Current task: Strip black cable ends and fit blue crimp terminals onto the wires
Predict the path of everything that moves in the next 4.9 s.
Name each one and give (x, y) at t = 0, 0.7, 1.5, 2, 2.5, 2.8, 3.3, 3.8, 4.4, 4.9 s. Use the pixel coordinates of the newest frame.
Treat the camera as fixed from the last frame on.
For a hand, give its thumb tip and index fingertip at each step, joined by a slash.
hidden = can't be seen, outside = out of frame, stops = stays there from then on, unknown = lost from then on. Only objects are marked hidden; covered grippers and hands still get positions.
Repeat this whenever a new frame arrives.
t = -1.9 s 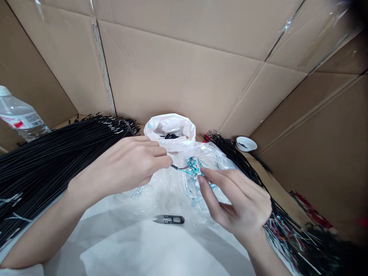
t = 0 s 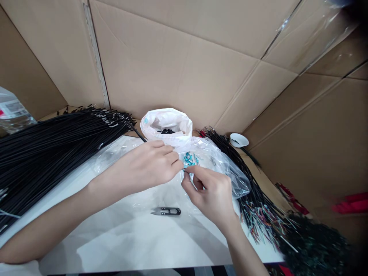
black cable: (183, 169) (200, 184) (199, 184) (200, 185) (194, 178) (190, 180) (192, 194) (198, 208) (193, 188) (201, 193)
left hand: (170, 158)/(169, 166) (194, 177)/(190, 178) (189, 173)/(202, 186) (187, 174)/(199, 184) (179, 169)/(180, 176) (178, 173)/(171, 181) (178, 179)/(178, 191) (188, 189)/(189, 208) (178, 169)/(180, 182) (189, 177)/(187, 185)
right hand: (189, 174)/(186, 181) (203, 188)/(202, 203) (203, 203)/(179, 207) (191, 212)/(183, 252) (209, 197)/(207, 191) (203, 190)/(197, 192) (199, 201)/(204, 208) (204, 223)/(199, 218) (197, 196)/(198, 201) (204, 202)/(206, 205)

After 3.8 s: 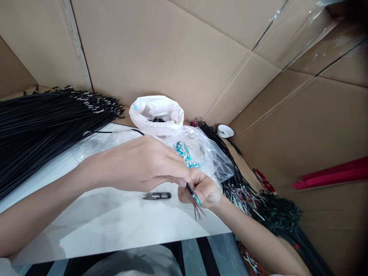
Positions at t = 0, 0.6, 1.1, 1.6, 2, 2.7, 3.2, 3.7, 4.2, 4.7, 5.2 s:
black cable: (189, 188) (185, 171) (191, 176) (197, 174) (197, 175) (191, 162) (192, 163) (191, 159) (191, 162) (191, 167) (195, 164)
left hand: (180, 171)/(180, 188) (171, 154)/(172, 166) (181, 161)/(178, 169) (184, 165)/(188, 164) (186, 157)/(192, 164) (179, 149)/(187, 155) (185, 154)/(190, 159) (180, 149)/(188, 153) (184, 153)/(188, 157) (178, 152)/(192, 166) (178, 152)/(197, 162)
right hand: (194, 200)/(189, 198) (187, 178)/(188, 183) (194, 184)/(196, 186) (202, 184)/(210, 188) (199, 184)/(198, 194) (192, 182)/(191, 189) (197, 185)/(196, 189) (195, 182)/(191, 184) (191, 182)/(195, 190) (198, 185)/(200, 192) (204, 183)/(204, 182)

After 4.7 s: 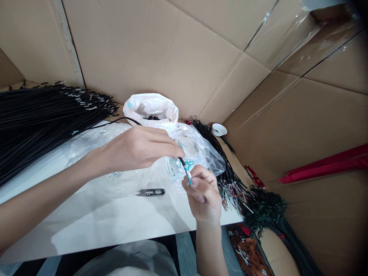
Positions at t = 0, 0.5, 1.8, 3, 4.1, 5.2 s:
black cable: (182, 161) (185, 158) (184, 177) (184, 167) (175, 153) (178, 161)
left hand: (169, 146)/(182, 160) (169, 146)/(186, 156) (171, 158)/(181, 175) (173, 155)/(180, 166) (164, 143)/(172, 153) (165, 146)/(171, 155)
right hand: (188, 178)/(190, 185) (194, 176)/(194, 175) (192, 176)/(197, 186) (196, 176)/(198, 186) (186, 150)/(190, 159) (193, 164)/(202, 173)

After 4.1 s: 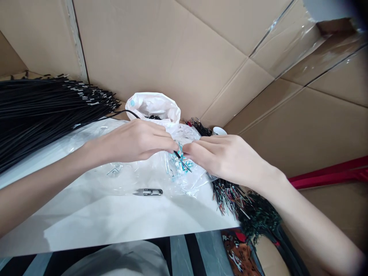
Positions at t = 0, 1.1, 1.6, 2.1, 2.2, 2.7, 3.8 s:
black cable: (177, 154) (179, 162) (159, 129) (161, 138) (161, 139) (166, 149) (162, 109)
left hand: (166, 143)/(173, 154) (167, 146)/(172, 155) (150, 122)/(159, 126) (148, 129)/(159, 136) (150, 132)/(159, 138) (154, 138)/(159, 148) (118, 123)/(122, 124)
right hand: (189, 151)/(191, 161) (194, 166)/(203, 176) (196, 152)/(197, 160) (184, 142)/(190, 151) (184, 138)/(185, 151) (168, 156)/(172, 160) (209, 141)/(209, 140)

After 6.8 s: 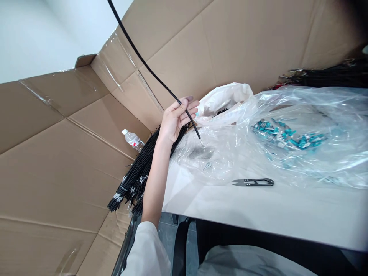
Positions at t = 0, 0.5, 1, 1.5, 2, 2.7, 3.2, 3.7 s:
black cable: (167, 88) (166, 94) (194, 129) (186, 130) (186, 131) (189, 135) (188, 133) (192, 135)
left hand: (186, 99)/(192, 98) (184, 99)/(188, 100) (188, 116)/(194, 121) (193, 135)/(197, 144) (194, 138)/(196, 147) (199, 144)/(197, 155) (195, 140)/(198, 148) (200, 144)/(197, 154)

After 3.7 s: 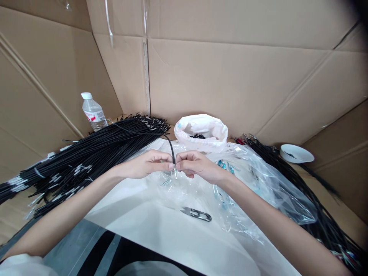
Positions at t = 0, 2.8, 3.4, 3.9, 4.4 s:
black cable: (173, 152) (169, 152) (169, 153) (168, 148) (172, 140)
right hand: (176, 167)/(180, 171) (177, 168)/(181, 175) (177, 168)/(180, 175) (175, 158)/(175, 165) (179, 154)/(173, 158)

